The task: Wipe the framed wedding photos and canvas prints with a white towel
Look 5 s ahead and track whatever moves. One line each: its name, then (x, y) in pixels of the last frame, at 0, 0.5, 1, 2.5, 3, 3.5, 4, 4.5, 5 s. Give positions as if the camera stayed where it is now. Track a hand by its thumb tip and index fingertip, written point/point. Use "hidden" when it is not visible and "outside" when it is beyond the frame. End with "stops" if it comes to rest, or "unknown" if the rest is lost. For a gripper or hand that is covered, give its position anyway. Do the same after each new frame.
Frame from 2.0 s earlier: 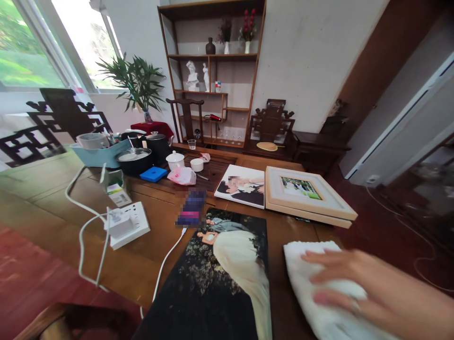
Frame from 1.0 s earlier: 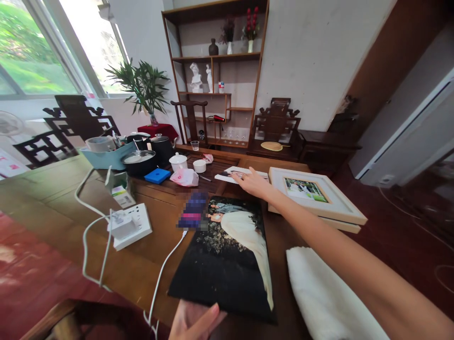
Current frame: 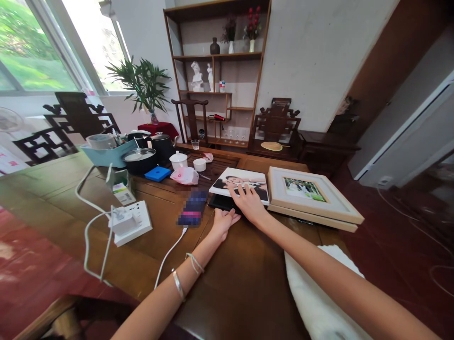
dark wedding canvas print: (223, 202) (226, 198) (224, 197) (238, 202) (238, 202) hidden hidden hidden hidden
framed wedding photo on a green lawn: (305, 191) (305, 191) (305, 191) (305, 191) (305, 191) (305, 187) (317, 176) (301, 212) (272, 279)
left hand: (235, 209)/(228, 205) (242, 199)/(233, 197) (239, 199)/(234, 195) (221, 196)/(217, 192) (223, 177)/(220, 186) (275, 180)/(269, 178) (286, 172)/(279, 173) (234, 268)/(227, 276) (227, 265)/(226, 253)
right hand: (239, 197)/(230, 186) (245, 201)/(234, 188) (242, 198)/(234, 188) (267, 191)/(258, 178) (348, 200)/(346, 190) (337, 202)/(338, 201) (355, 190)/(353, 190) unknown

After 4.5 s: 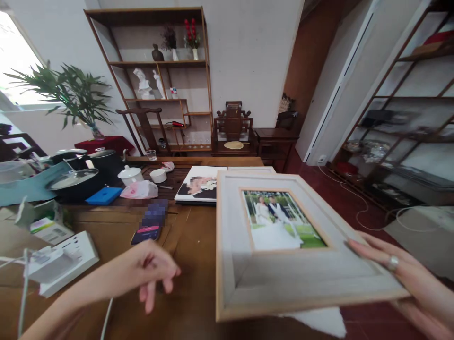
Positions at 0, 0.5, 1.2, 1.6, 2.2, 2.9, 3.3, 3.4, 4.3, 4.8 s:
white towel: (319, 320) (319, 320) (286, 290) (287, 290) (297, 287) (281, 279) (283, 252) (281, 248) (273, 242) (268, 245)
framed wedding photo on a green lawn: (249, 199) (226, 266) (206, 255) (190, 253) (176, 255) (221, 258) (228, 250) stops
left hand: (184, 268)/(180, 279) (185, 269)/(187, 258) (170, 261)/(170, 249) (154, 264)/(156, 249) (137, 265)/(137, 255) (190, 258)/(189, 244) (196, 247)/(196, 241) (198, 247)/(196, 241) (195, 268)/(201, 244) (197, 268)/(202, 247)

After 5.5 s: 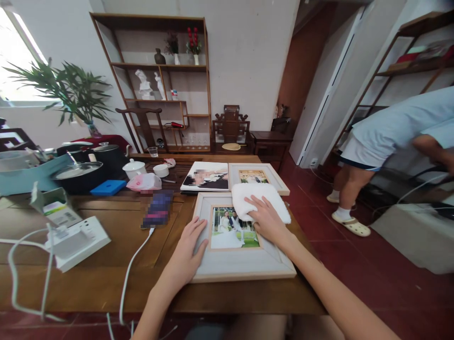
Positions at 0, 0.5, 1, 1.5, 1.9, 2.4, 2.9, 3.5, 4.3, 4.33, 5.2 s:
white towel: (260, 201) (261, 208) (269, 228) (261, 218) (267, 236) (258, 216) (255, 241) (259, 209) (257, 203) (258, 208) (251, 202)
left hand: (206, 239)/(209, 223) (204, 237)/(209, 223) (204, 239)/(209, 222) (203, 237)/(208, 222) (203, 237)/(209, 220) (203, 234)/(206, 218) (202, 232)/(213, 217) (199, 235)/(215, 216) (209, 230)/(213, 218) stops
right hand: (260, 221)/(246, 216) (260, 228)/(246, 223) (268, 251)/(256, 245) (258, 242)/(244, 239) (262, 261)/(247, 253) (256, 240)/(241, 235) (269, 265)/(257, 271) (266, 230)/(246, 228) (253, 223)/(239, 217) (253, 228)/(239, 222) (243, 220)/(232, 215)

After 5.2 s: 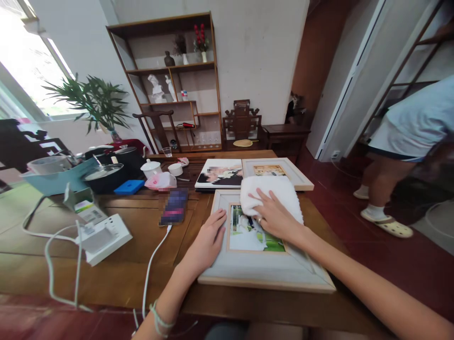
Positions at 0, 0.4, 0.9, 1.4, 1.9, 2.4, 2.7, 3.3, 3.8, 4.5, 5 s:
white towel: (270, 198) (279, 251) (255, 211) (275, 245) (309, 222) (311, 229) (320, 253) (289, 207) (289, 237) (294, 252) (260, 196)
right hand: (262, 217)/(250, 212) (274, 289)/(252, 281) (251, 236)/(235, 234) (274, 288)/(252, 284) (315, 250)/(293, 243) (311, 262)/(291, 258) (331, 296)/(298, 282) (284, 229)/(267, 224) (275, 267)/(265, 256) (302, 295)/(268, 285) (260, 216)/(243, 211)

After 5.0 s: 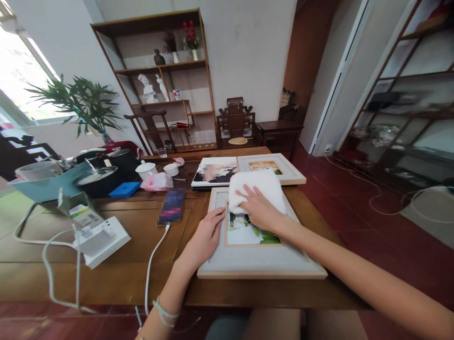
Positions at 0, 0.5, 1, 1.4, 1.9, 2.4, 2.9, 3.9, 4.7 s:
white towel: (255, 192) (260, 231) (237, 193) (282, 191) (286, 237) (276, 188) (291, 248) (283, 244) (267, 205)
right hand: (256, 211)/(239, 206) (270, 261)/(244, 252) (239, 207)/(223, 206) (284, 206)/(265, 203) (316, 270)/(277, 264) (278, 207)/(263, 202) (292, 288)/(266, 277) (262, 281)/(258, 273) (268, 227)/(252, 226)

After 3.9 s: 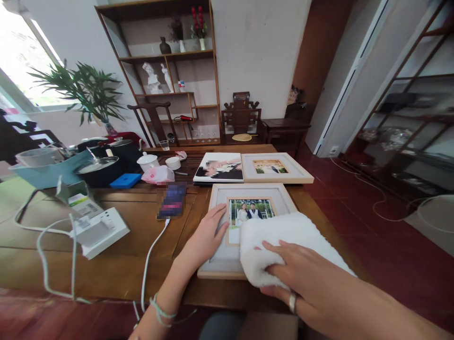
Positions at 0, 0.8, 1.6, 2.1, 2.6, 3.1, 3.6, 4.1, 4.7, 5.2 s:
white towel: (289, 247) (272, 205) (266, 187) (275, 259) (259, 190) (253, 236) (306, 227) (240, 176) (312, 184) (291, 204)
left hand: (228, 222)/(230, 209) (227, 222)/(233, 210) (227, 222)/(233, 210) (225, 222)/(233, 209) (227, 218)/(229, 200) (225, 217)/(227, 200) (228, 223)/(233, 210) stops
right hand: (265, 287)/(260, 277) (272, 228)/(254, 226) (262, 207)/(244, 200) (288, 311)/(247, 294) (250, 208)/(235, 199) (253, 271)/(235, 270) (333, 253)/(317, 256) (244, 194)/(230, 197) (315, 194)/(300, 197) (289, 227)/(273, 222)

